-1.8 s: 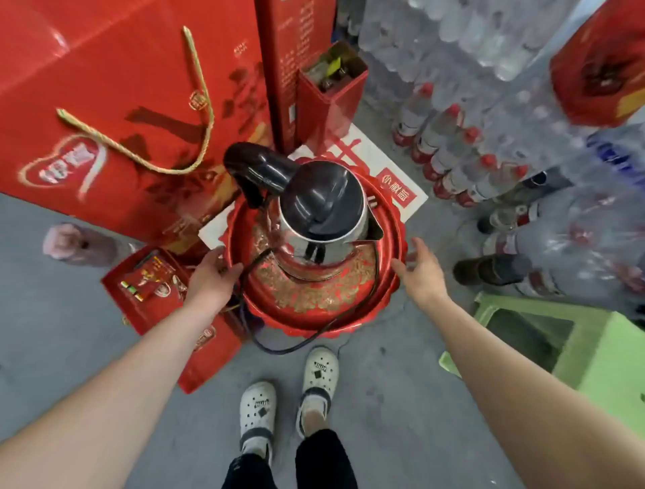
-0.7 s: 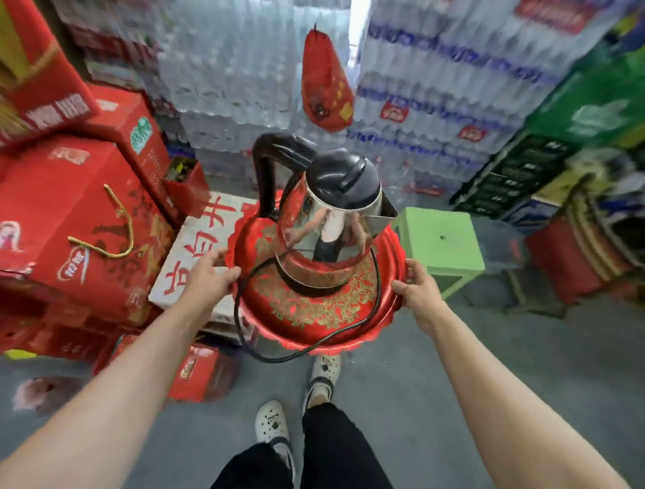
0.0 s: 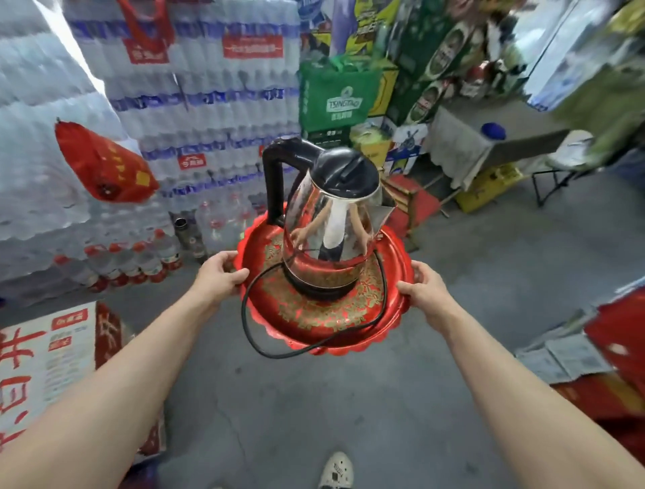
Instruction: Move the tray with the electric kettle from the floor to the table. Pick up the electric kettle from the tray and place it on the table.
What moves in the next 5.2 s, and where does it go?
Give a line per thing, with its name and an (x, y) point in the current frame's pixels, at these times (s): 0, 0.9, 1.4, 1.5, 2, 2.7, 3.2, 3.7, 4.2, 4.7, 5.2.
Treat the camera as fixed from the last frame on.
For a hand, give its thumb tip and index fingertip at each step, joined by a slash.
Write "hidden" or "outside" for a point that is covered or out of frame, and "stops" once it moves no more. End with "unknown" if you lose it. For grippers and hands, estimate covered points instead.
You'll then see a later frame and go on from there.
red round tray with kettle base: (324, 282) (496, 179) (555, 154) (560, 151) (588, 134) (579, 107) (543, 106) (522, 110) stops
steel electric kettle with black handle: (330, 220) (516, 140) (573, 124) (579, 122) (605, 115) (581, 93) (537, 98) (513, 104) (520, 97) (533, 85) (551, 60)
left hand: (247, 272)/(244, 255) (449, 156)/(443, 148) (516, 135)/(508, 129) (522, 131)/(515, 126) (556, 117)/(552, 114) (556, 99)/(550, 96) (525, 104)/(517, 103) (507, 110)/(499, 111) (511, 97)/(502, 94) (520, 79)/(518, 75) (541, 56)/(533, 55)
right hand: (397, 288)/(401, 265) (555, 196)/(561, 187) (604, 171)/(610, 164) (608, 166)/(613, 160) (628, 148)/(634, 143) (608, 115)/(609, 112) (563, 106)/(562, 103) (540, 109)/(539, 107) (544, 98)/(543, 95) (546, 83)/(541, 81) (560, 51)/(555, 55)

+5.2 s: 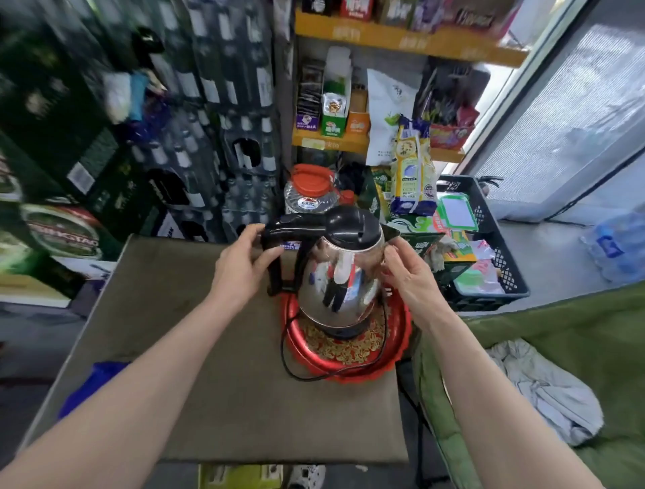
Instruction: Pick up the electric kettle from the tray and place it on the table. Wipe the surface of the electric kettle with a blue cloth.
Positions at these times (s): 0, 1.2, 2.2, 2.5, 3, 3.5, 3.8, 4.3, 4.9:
steel electric kettle with black handle: (338, 267) (5, 278) (90, 295) (100, 296) (94, 295) (94, 295) (98, 297) (125, 305) (109, 295)
blue cloth: (93, 385) (93, 385) (93, 385) (93, 385) (92, 395) (22, 358) (31, 358) (54, 369) (109, 310)
left hand: (281, 247)/(269, 229) outside (117, 265)/(123, 253) (127, 263)/(141, 253) (103, 275)/(129, 258) (30, 350)/(54, 338) (78, 279)/(106, 251) (109, 275)/(127, 264) (83, 265)/(107, 273)
right hand: (384, 247)/(377, 247) (99, 263)/(93, 245) (136, 333)/(147, 315) (132, 346)/(159, 320) (102, 387)/(111, 396) (26, 359)/(25, 351) (53, 350)/(41, 356) (71, 373)/(69, 376) (108, 311)/(115, 301)

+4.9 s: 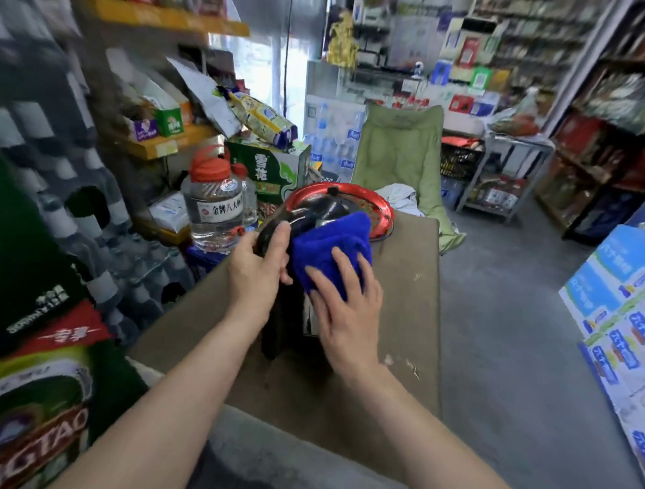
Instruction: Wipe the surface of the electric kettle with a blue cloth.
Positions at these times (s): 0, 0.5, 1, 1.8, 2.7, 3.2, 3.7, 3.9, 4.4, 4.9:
steel electric kettle with black handle: (310, 252) (322, 312) (333, 339) (331, 340) (314, 288) (316, 340) (321, 336) (313, 336) (321, 298) (325, 326)
blue cloth: (333, 252) (353, 311) (360, 339) (390, 288) (336, 318) (356, 279) (367, 278) (361, 285) (340, 329) (362, 248)
left hand: (285, 224)/(281, 246) (271, 207)/(267, 241) (261, 221)/(258, 275) (254, 214)/(256, 266) (220, 183)/(239, 223) (248, 223)/(256, 262) (269, 223)/(265, 257) (258, 221)/(262, 255) (237, 216)/(246, 232) (276, 202)/(271, 244)
right hand: (313, 287)/(311, 265) (317, 338)/(320, 276) (312, 373)/(309, 319) (361, 267)/(376, 192) (284, 345)/(278, 293) (314, 276)/(319, 208) (370, 259)/(380, 199) (340, 276)/(357, 213) (306, 337)/(307, 287) (350, 229)/(370, 169)

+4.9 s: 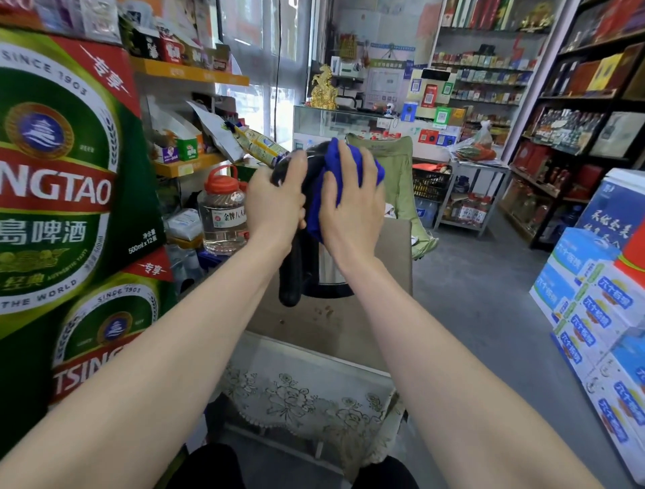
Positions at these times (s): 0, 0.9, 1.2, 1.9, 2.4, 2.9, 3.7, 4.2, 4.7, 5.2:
steel electric kettle with black handle: (324, 224) (332, 221) (339, 239) (325, 230) (323, 231) (316, 258) (315, 269) (315, 269) (313, 264) (337, 247)
blue cloth: (343, 184) (351, 194) (352, 208) (364, 225) (361, 227) (347, 271) (357, 276) (328, 286) (231, 262) (330, 216)
left hand: (299, 150)/(295, 178) (260, 153)/(275, 175) (267, 174)/(276, 202) (247, 184)/(267, 200) (248, 185)/(266, 206) (288, 215)/(283, 228) (347, 243)/(348, 257) (330, 265)/(329, 248) (229, 229)/(222, 224) (337, 220)/(338, 202)
right hand: (335, 173)/(344, 144) (357, 172)/(357, 150) (355, 183)/(350, 162) (378, 200)/(377, 185) (377, 207)/(371, 200) (353, 256)/(360, 234) (349, 253)/(346, 234) (342, 251)/(345, 246) (278, 251)/(299, 250) (368, 185)/(368, 220)

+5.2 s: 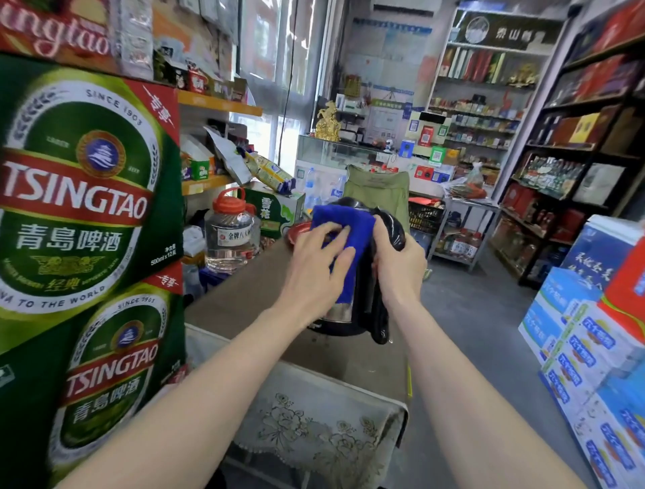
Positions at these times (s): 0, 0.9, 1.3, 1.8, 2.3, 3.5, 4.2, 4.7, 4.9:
steel electric kettle with black handle: (348, 270) (348, 263) (349, 260) (355, 245) (353, 236) (352, 259) (348, 250) stops
blue cloth: (341, 242) (320, 218) (326, 210) (340, 219) (356, 229) (349, 245) (357, 225) (344, 212) (346, 241)
left hand: (348, 247)/(349, 230) (340, 224)/(325, 186) (349, 235)/(352, 200) (365, 254)/(365, 212) (375, 267)/(392, 235) (374, 287)/(383, 256) (376, 268)/(384, 241) (370, 252)/(373, 218) (372, 290)/(374, 252)
right hand: (376, 217)/(374, 248) (379, 208)/(372, 227) (383, 206)/(378, 232) (408, 198)/(396, 218) (426, 199)/(411, 214) (404, 198)/(404, 221) (412, 192)/(407, 210) (403, 186)/(396, 204) (404, 190)/(398, 211)

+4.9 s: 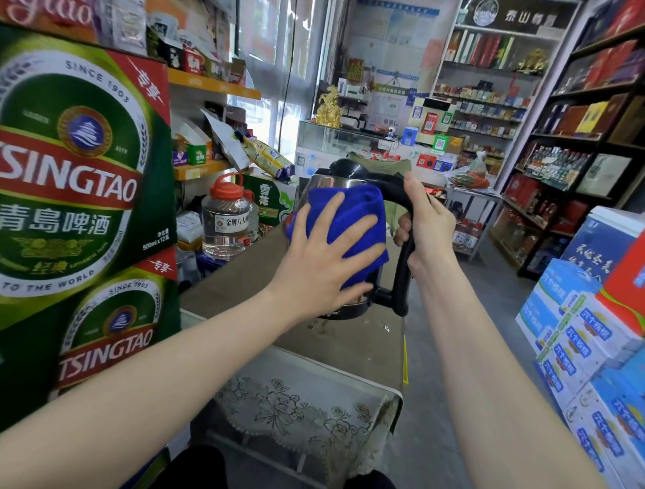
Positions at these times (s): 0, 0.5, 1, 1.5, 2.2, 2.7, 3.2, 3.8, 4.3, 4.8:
steel electric kettle with black handle: (343, 240) (342, 227) (345, 230) (358, 250) (358, 243) (357, 236) (348, 227) (341, 219) (339, 222) (357, 223)
blue cloth: (343, 228) (340, 202) (342, 205) (339, 229) (349, 231) (333, 252) (345, 215) (334, 212) (327, 219) (312, 234)
left hand: (368, 278)/(372, 240) (359, 195)/(342, 148) (370, 204)/(357, 161) (360, 209)/(330, 176) (374, 240)/(368, 191) (365, 268)/(356, 221) (384, 237)/(385, 194) (372, 217)/(353, 174) (371, 237)/(357, 193) (315, 185)/(314, 201)
right hand: (404, 175)/(397, 197) (411, 163)/(407, 187) (412, 168)/(407, 194) (437, 192)/(419, 207) (438, 192)/(410, 204) (442, 191)/(424, 203) (427, 181)/(415, 198) (420, 182)/(404, 201) (425, 193)/(409, 209) (440, 176)/(427, 198)

